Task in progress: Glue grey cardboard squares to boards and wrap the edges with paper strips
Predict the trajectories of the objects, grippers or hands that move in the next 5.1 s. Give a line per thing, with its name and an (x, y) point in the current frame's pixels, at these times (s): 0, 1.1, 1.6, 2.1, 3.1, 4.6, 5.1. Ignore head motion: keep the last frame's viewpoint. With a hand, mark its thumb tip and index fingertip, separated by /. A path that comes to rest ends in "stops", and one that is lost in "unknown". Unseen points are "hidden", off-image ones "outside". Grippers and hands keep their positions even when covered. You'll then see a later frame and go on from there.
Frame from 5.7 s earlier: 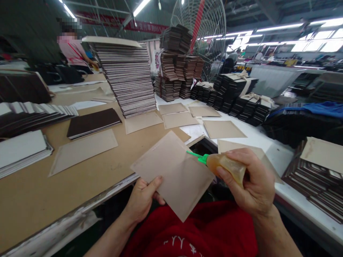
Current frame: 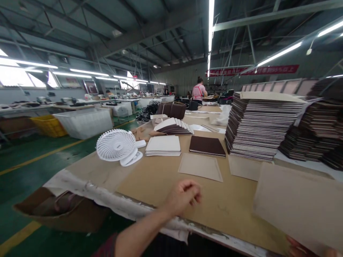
white board: (163, 143) (164, 142) (188, 138) (221, 199) (239, 224) (235, 193) (235, 193)
left hand: (199, 186)/(201, 192) (169, 147)/(172, 143) (177, 148)/(188, 139) (214, 219)/(233, 207) outside/(274, 253) (208, 217)/(198, 228) (209, 222)/(203, 221)

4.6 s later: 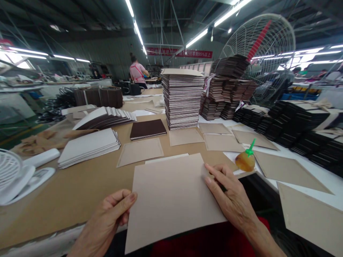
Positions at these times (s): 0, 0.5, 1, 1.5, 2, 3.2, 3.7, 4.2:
grey cardboard square: (174, 198) (175, 203) (172, 184) (169, 176) (169, 172) stops
left hand: (136, 194)/(130, 209) (141, 197)/(139, 199) (143, 183)/(144, 177) (145, 170)/(147, 169) (145, 172)/(148, 168) unknown
right hand: (209, 179)/(204, 165) (206, 190)/(205, 174) (196, 170)/(195, 162) (188, 161)/(189, 158) (190, 166)/(191, 159) (187, 163)/(187, 158) stops

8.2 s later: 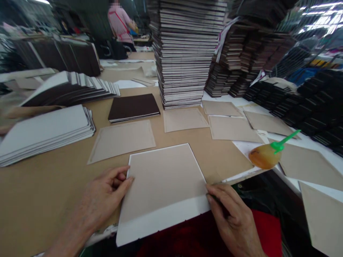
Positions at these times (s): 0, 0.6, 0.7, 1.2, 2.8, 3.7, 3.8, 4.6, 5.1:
glue bottle with green nozzle: (266, 156) (266, 156) (266, 156) (266, 156) hidden (155, 145) (154, 145) (134, 140) (132, 139)
left hand: (132, 177)/(128, 169) (133, 177)/(140, 173) (134, 176)/(143, 178) (158, 184)/(158, 177) (179, 225)/(172, 172) (175, 221)/(169, 172) stops
right hand: (211, 199)/(205, 188) (206, 193)/(198, 189) (203, 193)/(198, 190) (255, 180)/(256, 168) unknown

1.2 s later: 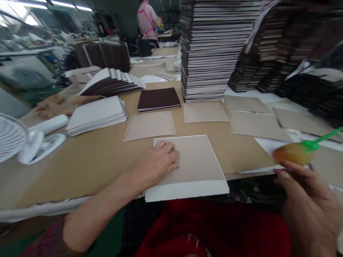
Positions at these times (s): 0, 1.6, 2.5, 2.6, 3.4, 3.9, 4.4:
glue bottle with green nozzle: (294, 153) hidden (174, 131) (173, 131) (158, 125) stops
left hand: (179, 164)/(179, 159) (197, 197)/(192, 157) (194, 192)/(190, 155) stops

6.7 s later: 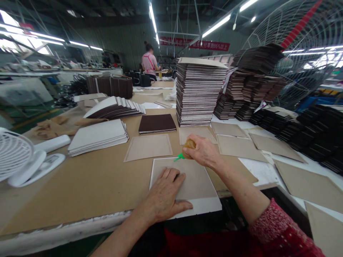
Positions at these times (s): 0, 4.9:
right hand: (185, 148)/(189, 146) (269, 129)/(272, 128)

